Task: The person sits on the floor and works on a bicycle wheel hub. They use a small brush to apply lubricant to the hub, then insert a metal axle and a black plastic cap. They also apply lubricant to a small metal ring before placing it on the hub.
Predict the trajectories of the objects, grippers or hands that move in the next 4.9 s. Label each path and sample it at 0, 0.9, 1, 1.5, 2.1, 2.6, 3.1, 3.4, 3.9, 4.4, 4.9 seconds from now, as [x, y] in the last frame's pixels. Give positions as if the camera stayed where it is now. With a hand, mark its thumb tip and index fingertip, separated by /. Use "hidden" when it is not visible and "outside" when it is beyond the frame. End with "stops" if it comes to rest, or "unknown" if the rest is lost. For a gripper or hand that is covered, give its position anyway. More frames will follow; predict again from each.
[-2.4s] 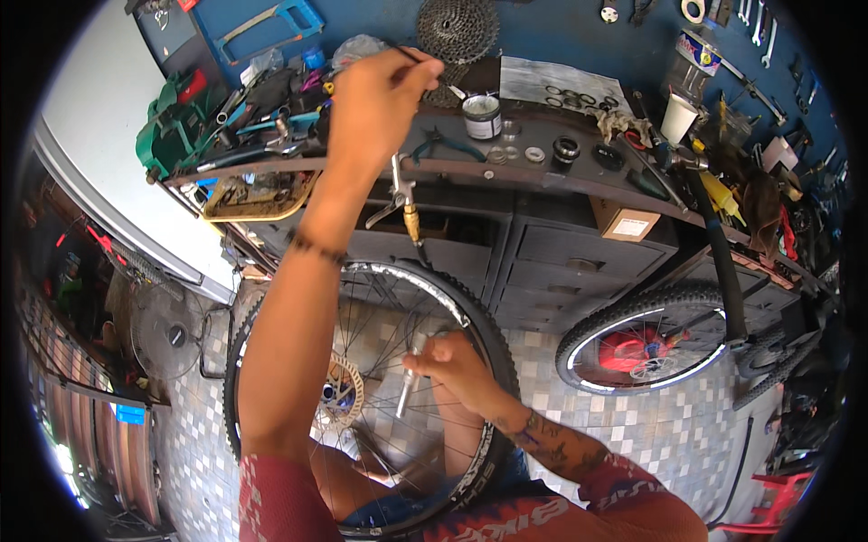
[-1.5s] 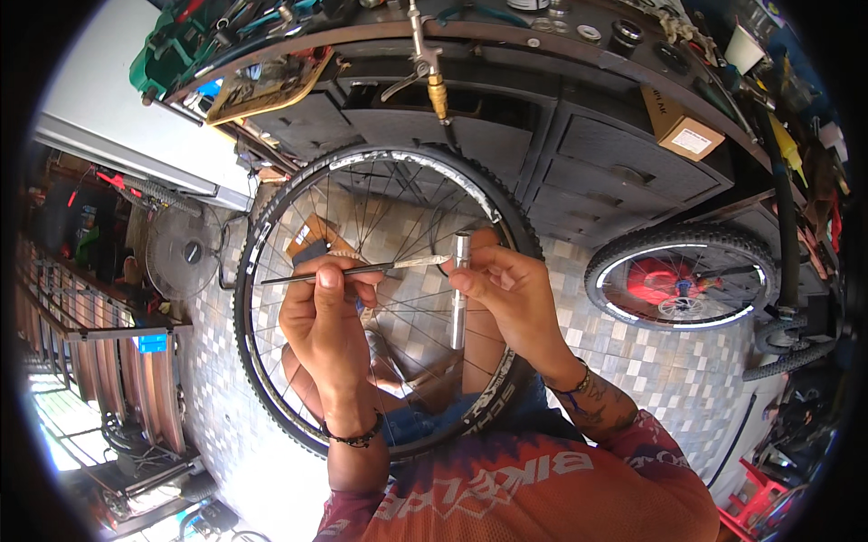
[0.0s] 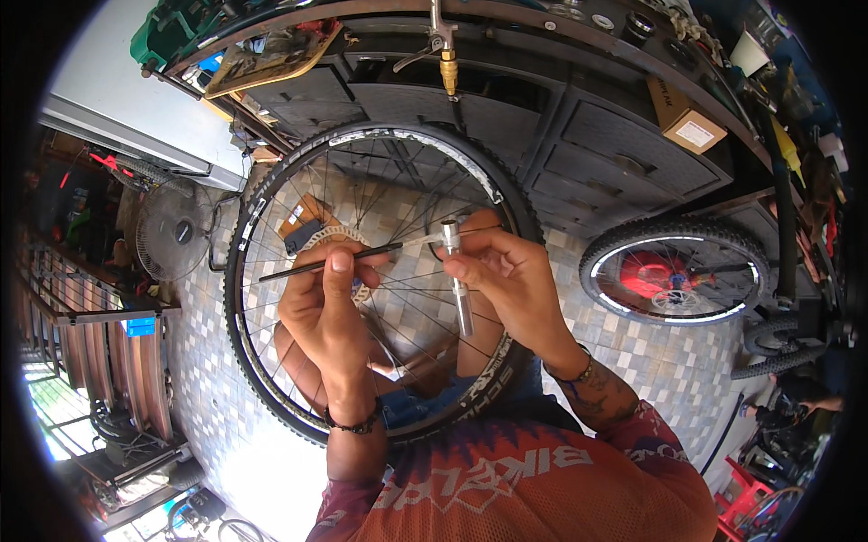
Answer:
small black-handled brush: [355, 255] [375, 292] [368, 289] [376, 285] [358, 284] [244, 311] [231, 332] [304, 118] outside outside outside
silver metal axle: [457, 278] [461, 249] [458, 245] [456, 237] [454, 267] [405, 254] [342, 245] [402, 230] [414, 221] [411, 222] [470, 189]
silver ring bearing: [604, 22] [604, 22] [604, 22] [604, 22] [604, 22] [604, 22] [604, 22] [604, 22] [604, 22] [590, 22] [551, 103]
left hand: [340, 251]/[354, 246] [380, 289]/[379, 277] [368, 285]/[367, 271] [378, 278]/[378, 265] [362, 277]/[364, 266] [231, 312]/[246, 298] [220, 329]/[227, 316] [250, 137]/[258, 112] outside [587, 24]/[580, 7] [546, 116]/[556, 75]
right hand: [448, 268]/[449, 256] [446, 250]/[475, 246] [440, 250]/[470, 246] [440, 244]/[470, 239] [437, 260]/[453, 254] [399, 252]/[407, 245] [347, 247]/[342, 227] [400, 231]/[410, 218] [407, 220]/[426, 212] [405, 219]/[420, 211] [472, 183]/[485, 176]

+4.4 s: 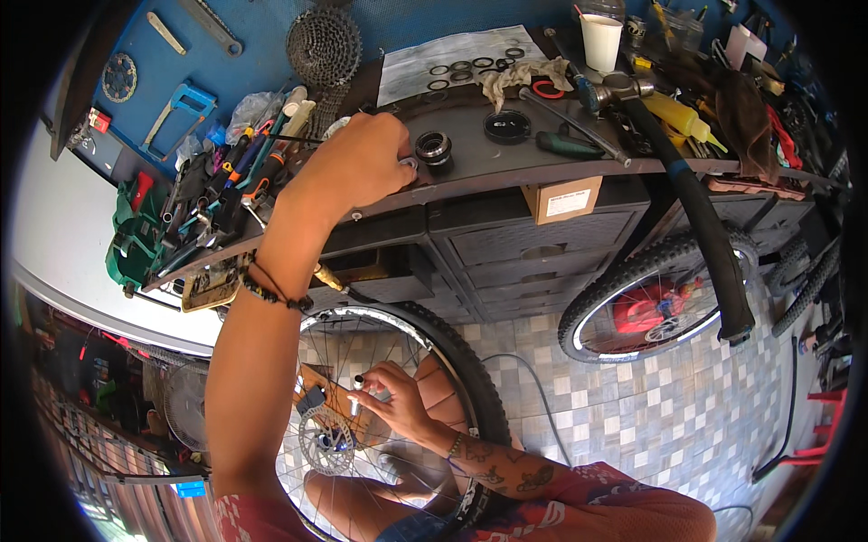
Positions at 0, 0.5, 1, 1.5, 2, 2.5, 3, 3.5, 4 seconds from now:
silver metal axle: [357, 397] [377, 369] [351, 401] [347, 415] [361, 418] [361, 423] [380, 422] [381, 419] [387, 441]
silver ring bearing: [408, 164] [358, 319] [325, 396] [322, 416] [335, 422] [350, 427] [369, 428] [374, 421] [389, 440]
left hand: [403, 171]/[397, 151] [357, 333]/[350, 292] [329, 418]/[315, 386] [323, 435]/[314, 403] [334, 437]/[327, 410] [339, 444]/[328, 422] [351, 452]/[340, 427] [363, 441]/[352, 408] [383, 462]/[383, 460]
right hand: [351, 396]/[361, 386] [375, 365]/[386, 353] [353, 417]/[352, 394] [352, 433]/[346, 410] [365, 436]/[358, 413] [372, 432]/[357, 410] [386, 423]/[371, 409] [391, 427]/[378, 415] [392, 460]/[378, 442]

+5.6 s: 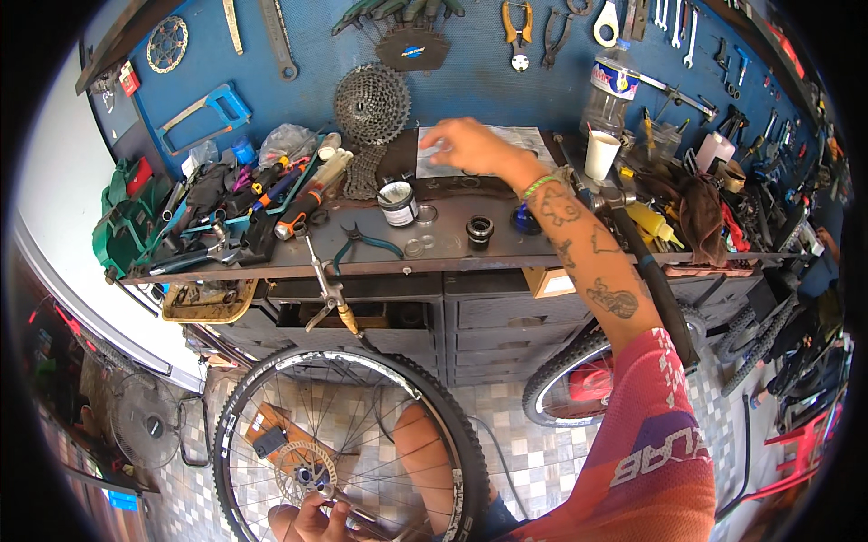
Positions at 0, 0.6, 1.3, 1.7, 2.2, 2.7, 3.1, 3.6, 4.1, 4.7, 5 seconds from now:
silver metal axle: [346, 511] [329, 503] [345, 483] [358, 493] [361, 495] [266, 474] [293, 477] [289, 479] [291, 480] [303, 472] hidden
bicycle wheel with blue hub: [328, 472] [328, 472] [328, 472] [328, 472] [328, 472] [328, 472] [346, 466] [347, 466] [343, 473] [334, 476] [335, 470]
silver ring bearing: hidden hidden [344, 473] [360, 484] [362, 493] [328, 487] [308, 482] [289, 477] [291, 478] hidden hidden
black plastic cap: hidden [390, 176] [325, 468] [349, 484] [354, 493] [271, 462] [294, 470] [287, 469] [288, 470] [302, 469] hidden
left hand: [342, 511]/[334, 499] [342, 506]/[331, 504] [354, 499]/[337, 487] [359, 508]/[354, 490] [367, 503]/[359, 489] [224, 491]/[214, 479] outside outside outside outside outside
right hand: [430, 158]/[422, 147] [396, 159]/[378, 165] [344, 477]/[316, 463] [365, 483]/[338, 477] [367, 495]/[344, 487] [281, 463]/[268, 456] [300, 468]/[290, 466] [291, 468]/[283, 466] [291, 468]/[286, 464] [305, 469]/[296, 462] [312, 472]/[297, 449]

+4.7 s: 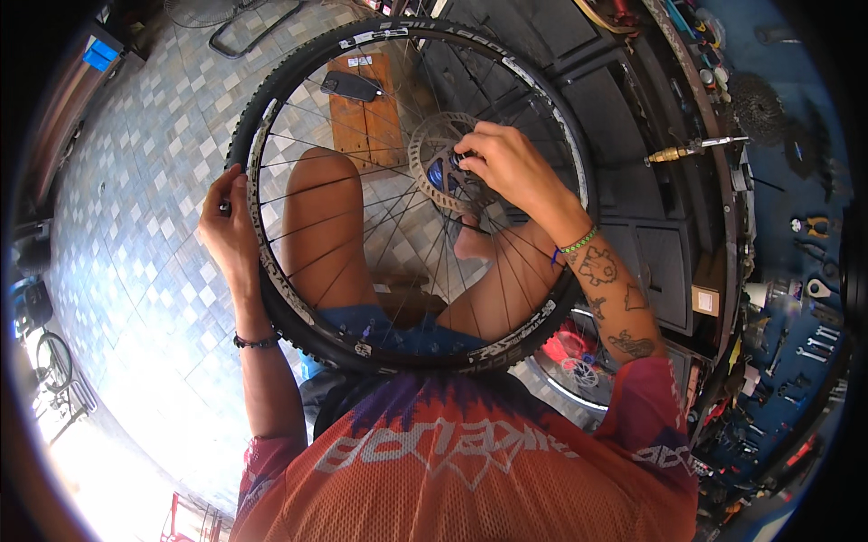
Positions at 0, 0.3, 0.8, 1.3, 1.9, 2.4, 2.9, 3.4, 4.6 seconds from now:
bicycle wheel with blue hub: [426, 184] [428, 178] [456, 189] [514, 210] [418, 181] [425, 190] [423, 190] [423, 190] [411, 192]
black-handled hammer: hidden hidden [698, 362] [494, 227] [391, 200] [380, 214] [378, 202] [387, 195] [217, 323]
left hand: [238, 178]/[236, 168] [218, 186]/[225, 185] [300, 128]/[296, 110] [536, 268]/[523, 222] [391, 218]/[383, 222] [391, 221]/[373, 226] [386, 204]/[377, 229] [398, 185]/[383, 228] [195, 307]/[234, 319]
right hand: [467, 161]/[464, 145] [541, 191]/[558, 160] [676, 364]/[665, 380] [455, 346]/[458, 314] [541, 112]/[562, 112] [542, 111]/[558, 134] [547, 117]/[563, 140] [549, 118]/[566, 140] [434, 162]/[443, 149]

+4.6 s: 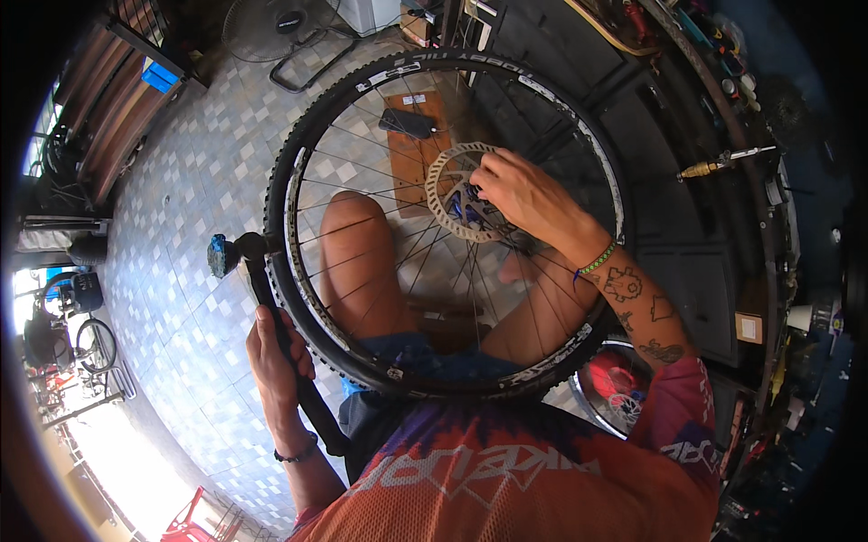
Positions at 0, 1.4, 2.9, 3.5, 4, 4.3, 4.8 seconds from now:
silver metal axle: hidden hidden [424, 206] [454, 210] [446, 205] [445, 205] [436, 201]
bicycle wheel with blue hub: [454, 217] [436, 199] [423, 225] [456, 219] [447, 215] [446, 214] [438, 210]
black-handled hammer: [274, 322] hidden hidden [776, 422] stops
left hand: [256, 305]/[289, 322] [273, 193]/[264, 191] [231, 192]/[248, 210] [284, 156]/[289, 171] [301, 141]/[298, 135] [301, 140]/[300, 135] [292, 138]/[293, 134]
right hand: [479, 192]/[487, 181] [770, 406]/[782, 400] [615, 226]/[614, 214] [618, 250]/[625, 249] [790, 255]/[797, 250] [801, 261]/[803, 257] [784, 244]/[785, 235]

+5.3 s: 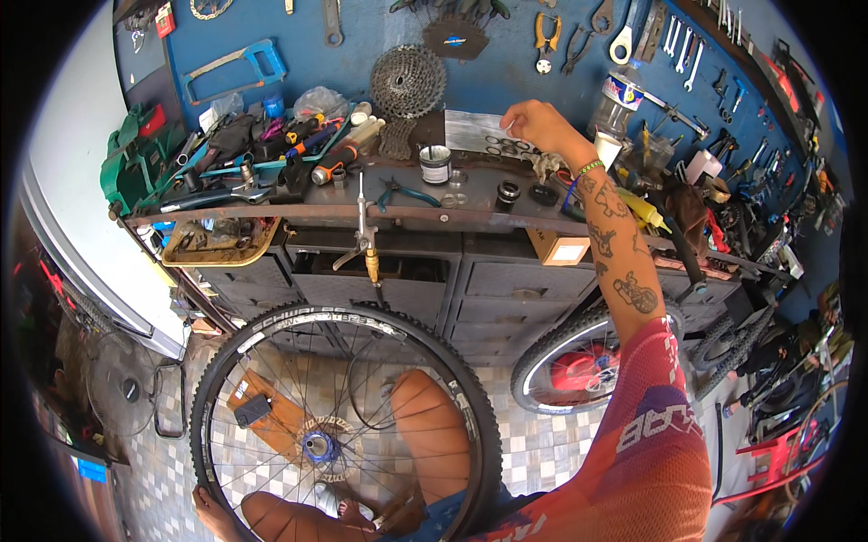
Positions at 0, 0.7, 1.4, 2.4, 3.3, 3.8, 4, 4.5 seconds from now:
small metal ring: [449, 199] [449, 199] [468, 175] [378, 485] [328, 439] [321, 443] [337, 434] hidden
left hand: [198, 488]/[197, 484] [198, 487]/[198, 484] [198, 485]/[194, 481] [360, 494]/[369, 490] [272, 535]/[276, 528] outside outside outside
right hand: [510, 131]/[505, 126] [472, 201]/[467, 189] [473, 184]/[471, 171] [379, 485]/[371, 474] [336, 448]/[316, 433] [332, 442]/[306, 434] [335, 439]/[307, 429] [425, 284]/[419, 264]

